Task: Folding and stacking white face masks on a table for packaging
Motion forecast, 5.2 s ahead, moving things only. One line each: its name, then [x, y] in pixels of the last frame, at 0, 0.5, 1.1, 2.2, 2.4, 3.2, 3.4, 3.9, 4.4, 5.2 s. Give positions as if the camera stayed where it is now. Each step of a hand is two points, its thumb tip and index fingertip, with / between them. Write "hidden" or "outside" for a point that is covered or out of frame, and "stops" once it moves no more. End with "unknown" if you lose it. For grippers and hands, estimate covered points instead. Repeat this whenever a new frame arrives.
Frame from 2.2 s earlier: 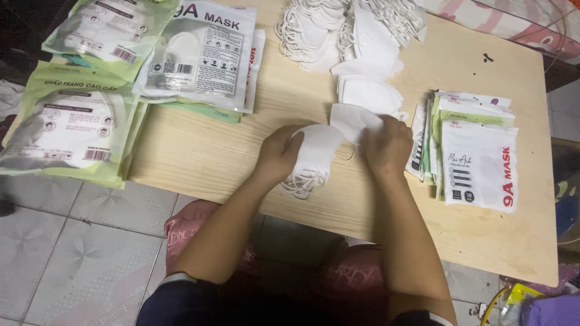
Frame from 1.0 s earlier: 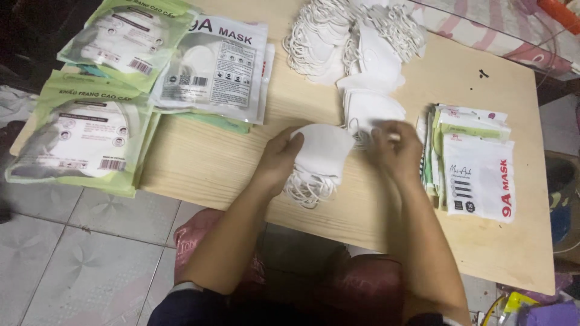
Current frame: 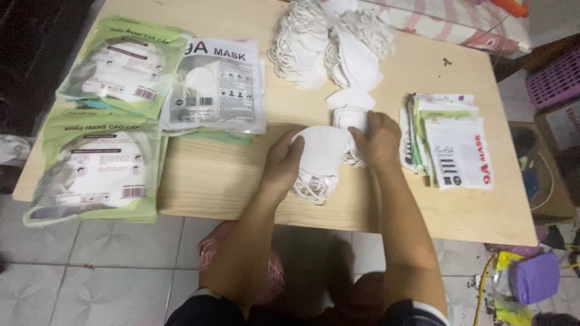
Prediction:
white folded face mask: [354, 131] [355, 130] [368, 141] [329, 163] [332, 156] hidden hidden hidden hidden hidden
white folded face mask: hidden hidden hidden hidden hidden hidden [355, 134] [350, 134] [355, 136] [328, 156]
left hand: [298, 141]/[306, 131] [312, 142]/[315, 133] [302, 142]/[306, 135] [308, 145]/[315, 145] [303, 144]/[309, 142] [310, 149]/[312, 144] [305, 147]/[306, 142] [303, 148]/[312, 139] [301, 149]/[312, 142] [300, 139]/[306, 142]
right hand: [352, 130]/[368, 115] [357, 130]/[364, 123] [378, 138]/[387, 130] [338, 153]/[339, 145] [347, 144]/[350, 138] [350, 136]/[354, 131] [358, 140]/[377, 119] [357, 142]/[373, 122] [374, 132]/[378, 131] [347, 142]/[348, 137]

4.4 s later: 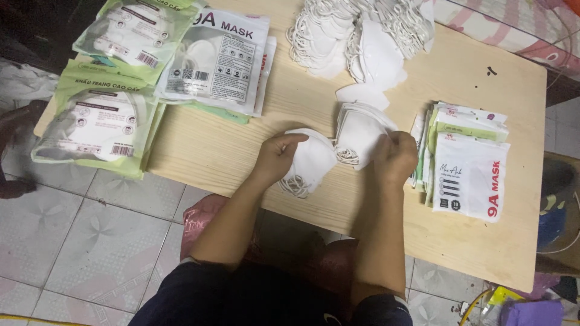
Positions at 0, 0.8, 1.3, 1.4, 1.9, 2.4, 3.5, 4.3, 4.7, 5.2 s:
white folded face mask: [362, 138] [322, 156] [344, 149] [335, 155] hidden hidden hidden hidden hidden hidden
white folded face mask: hidden hidden hidden hidden hidden [361, 133] [325, 159] hidden hidden hidden
white folded face mask: hidden hidden hidden hidden hidden hidden hidden [357, 150] [319, 156] [334, 147]
left hand: [294, 143]/[307, 138] [294, 133]/[302, 136] [294, 128]/[302, 124] [293, 132]/[303, 130] [294, 138]/[303, 141] [292, 139]/[301, 140] [291, 133]/[299, 129] stops
right hand: [384, 136]/[389, 136] [348, 144]/[350, 138] [373, 142]/[373, 137] [363, 141]/[363, 138] [355, 138]/[358, 136] [366, 142]/[387, 126] [351, 150]/[355, 146] [374, 144]/[381, 138] [342, 148]/[348, 142] [365, 140]/[368, 136]

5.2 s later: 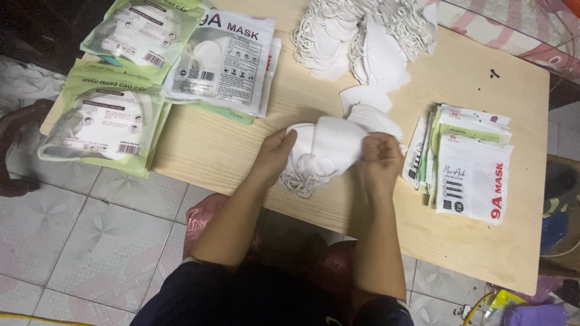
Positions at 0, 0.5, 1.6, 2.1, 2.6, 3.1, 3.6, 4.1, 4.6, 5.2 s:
white folded face mask: [336, 146] [320, 156] hidden hidden hidden hidden hidden hidden hidden hidden
white folded face mask: hidden [372, 129] [379, 132] [335, 155] [324, 157] [325, 156] hidden hidden hidden hidden
white folded face mask: hidden hidden hidden hidden hidden hidden [372, 128] [372, 128] [371, 132] [344, 151]
left hand: [290, 134]/[299, 132] [297, 137]/[304, 133] [296, 148]/[299, 137] [296, 140]/[303, 139] [294, 138]/[300, 142] [294, 136]/[302, 142] [302, 143]/[306, 138] [297, 138]/[306, 130] stops
right hand: [367, 139]/[370, 135] [346, 144]/[347, 143] [403, 137]/[411, 137] [366, 144]/[370, 137] [352, 148]/[356, 143] [354, 143]/[358, 139] [361, 140]/[365, 137] [373, 134]/[402, 111] [392, 134]/[395, 131] [372, 137]/[374, 134]

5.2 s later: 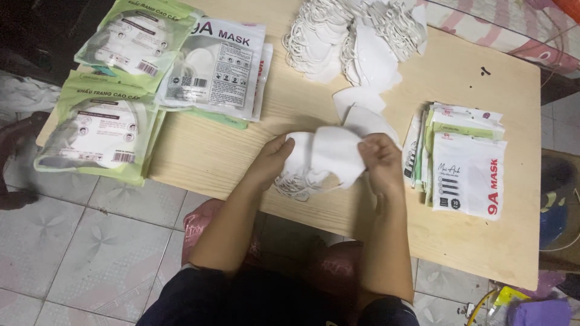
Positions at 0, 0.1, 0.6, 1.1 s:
stack of white face masks: [298, 166] [302, 166] [311, 167] [311, 168]
right hand: [363, 140]/[365, 138] [352, 145]/[353, 142] [364, 140]/[368, 136] [370, 144]/[391, 131]

